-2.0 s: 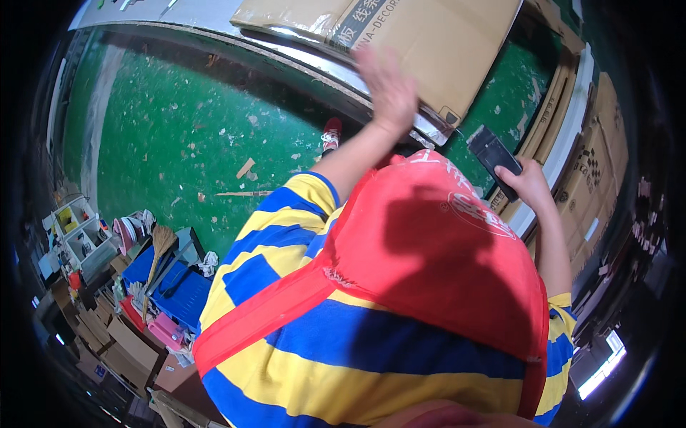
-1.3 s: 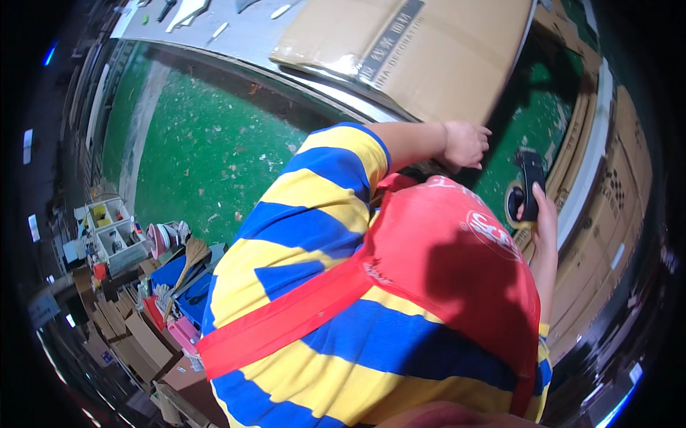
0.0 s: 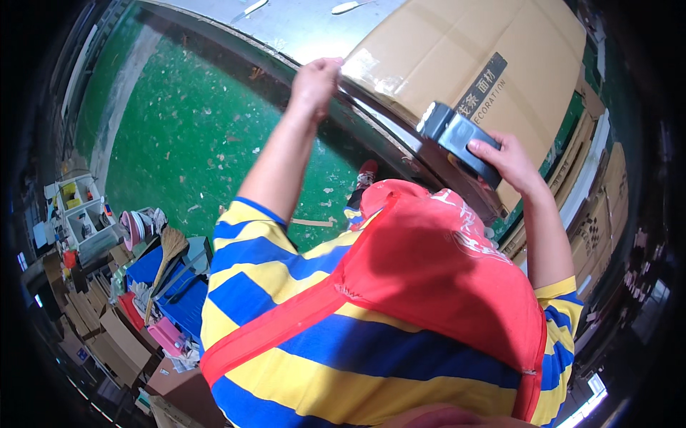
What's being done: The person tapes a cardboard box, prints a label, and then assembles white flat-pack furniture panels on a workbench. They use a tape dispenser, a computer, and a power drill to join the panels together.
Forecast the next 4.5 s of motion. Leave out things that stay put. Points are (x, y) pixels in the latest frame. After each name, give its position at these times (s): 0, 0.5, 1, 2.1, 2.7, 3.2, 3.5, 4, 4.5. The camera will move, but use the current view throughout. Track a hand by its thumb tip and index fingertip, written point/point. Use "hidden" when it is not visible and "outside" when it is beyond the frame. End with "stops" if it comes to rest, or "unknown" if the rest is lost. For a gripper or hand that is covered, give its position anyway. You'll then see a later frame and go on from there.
large flat cardboard box: (477, 75) (477, 75) (477, 75) (477, 75) (477, 75) (477, 75) (477, 75) (477, 75) (553, 121)
black tape dispenser: (461, 141) (456, 135) (446, 125) (533, 223) (542, 234) (530, 242) (560, 242) outside (342, 1)
left hand: (354, 65)/(356, 75) (419, 99)/(426, 108) (384, 73)/(384, 79) (383, 65)/(342, 49) (491, 215)/(522, 201) (483, 209)/(495, 200) (521, 234)/(532, 217) (340, 11)/(335, 6) (371, 40)/(341, 47)
right hand: (469, 144)/(470, 150) (469, 145)/(462, 142) (457, 131)/(457, 135) (533, 226)/(536, 229) (543, 236)/(544, 238) (534, 235)/(525, 240) (553, 244)/(547, 232) (494, 181)/(524, 172) (497, 178)/(511, 189)

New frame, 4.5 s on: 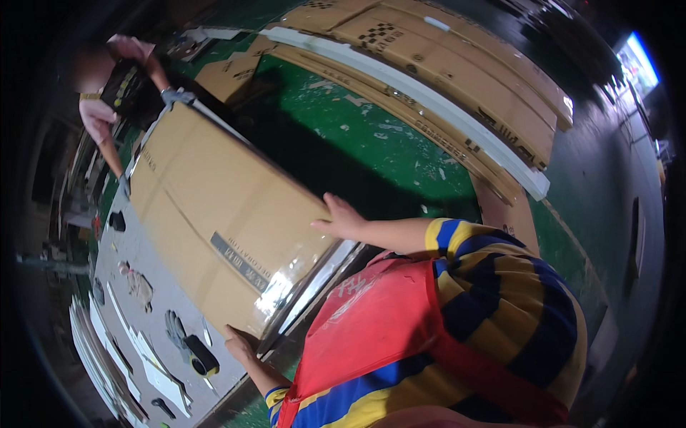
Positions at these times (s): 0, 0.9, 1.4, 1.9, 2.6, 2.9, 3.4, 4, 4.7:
large flat cardboard box: (230, 214) (299, 118) (347, 69) (349, 61) (397, 57) (442, 67) (406, 53) (183, 85) hidden
left hand: (226, 326)/(235, 338) (272, 255)/(284, 267) (274, 241)/(275, 249) (298, 207)/(313, 219) (328, 114)/(321, 123) (362, 98)/(363, 112) (395, 91)/(397, 107) (278, 347)/(275, 347) (417, 363)/(422, 355)
right hand: (315, 226)/(329, 195) (379, 137)/(387, 148) (386, 103)/(394, 117) (423, 76)/(432, 84) (479, 208)/(501, 203) (489, 216)/(490, 216) (522, 192)/(520, 198) (254, 315)/(202, 308) outside

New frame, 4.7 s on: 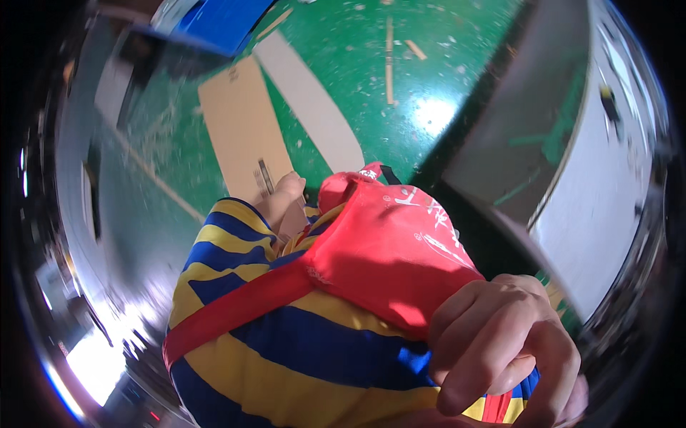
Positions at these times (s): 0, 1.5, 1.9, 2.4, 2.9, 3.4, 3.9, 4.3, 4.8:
left hand: (305, 182)/(301, 187) outside outside outside outside unknown
right hand: (481, 407)/outside (538, 84)/(538, 88) outside outside unknown

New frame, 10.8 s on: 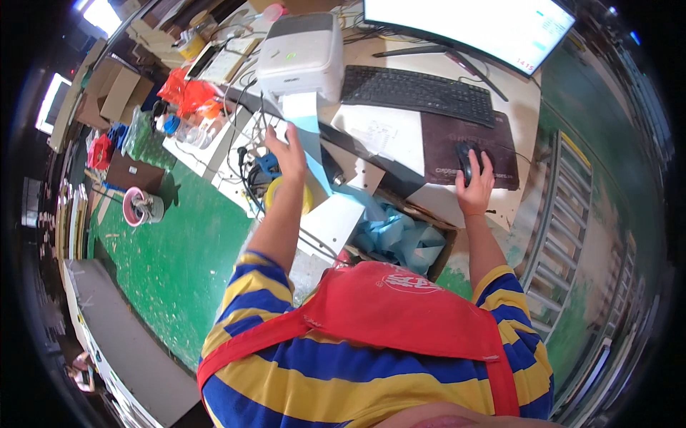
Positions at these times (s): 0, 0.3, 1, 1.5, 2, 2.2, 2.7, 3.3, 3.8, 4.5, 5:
white printed label: (299, 105) (299, 105) (299, 105) (299, 105) (299, 115) (290, 113) (284, 109) (288, 100) (252, 96) (238, 264) (260, 302)
light blue label backing strip: (310, 144) (310, 144) (310, 144) (308, 159) (304, 158) (305, 162) (308, 163) (308, 144) stops
left hand: (296, 126)/(278, 121) (267, 120)/(292, 122) (267, 141)/(294, 145) (287, 142)/(296, 147) (303, 140)/(305, 133) (306, 138)/(308, 132) (308, 139)/(312, 133) (305, 149)/(307, 152) (277, 153)/(289, 158) (242, 271)/(238, 271) (258, 331)/(253, 334)
right hand: (464, 173)/(474, 152) (468, 174)/(476, 154) (466, 172)/(471, 153) (464, 174)/(469, 155) (362, 153)/(361, 145) (306, 137)/(303, 127) (304, 136)/(309, 132) (311, 95)/(313, 93) (290, 99)/(288, 97) (458, 163)/(470, 145) (461, 164)/(467, 149)

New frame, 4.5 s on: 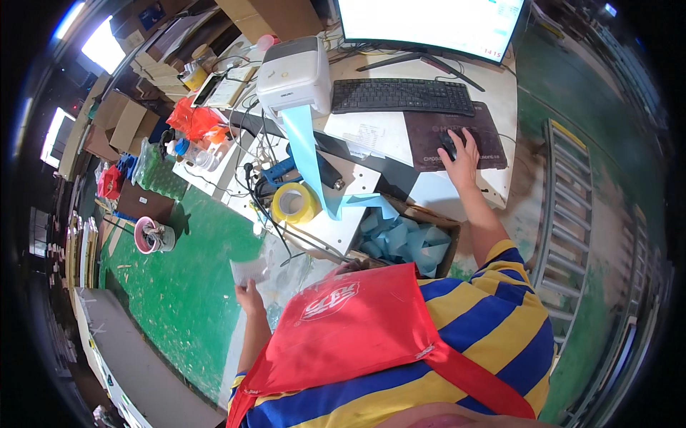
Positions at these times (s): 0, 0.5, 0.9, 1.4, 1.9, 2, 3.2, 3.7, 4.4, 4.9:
white printed label: (249, 271) (271, 310) (288, 335) (265, 342) (237, 377) (232, 382) (148, 378) (104, 307) (86, 289) (76, 268)
left hand: (252, 280)/(249, 282) (273, 345)/(268, 350) (285, 337)/(278, 343) (264, 342)/(260, 348) (235, 366)/(236, 368) (227, 376)/(232, 375) (151, 386)/(155, 382) (105, 312)/(109, 312) (87, 290)/(89, 290) (76, 272)/(79, 272)
right hand: (442, 150)/(450, 131) (446, 152)/(449, 137) (447, 152)/(450, 136) (393, 196)/(393, 176) (260, 313)/(245, 303) (264, 308)/(252, 298) (144, 283)/(145, 282) (153, 260)/(156, 259) (100, 249)/(101, 249) (99, 235)/(101, 234)

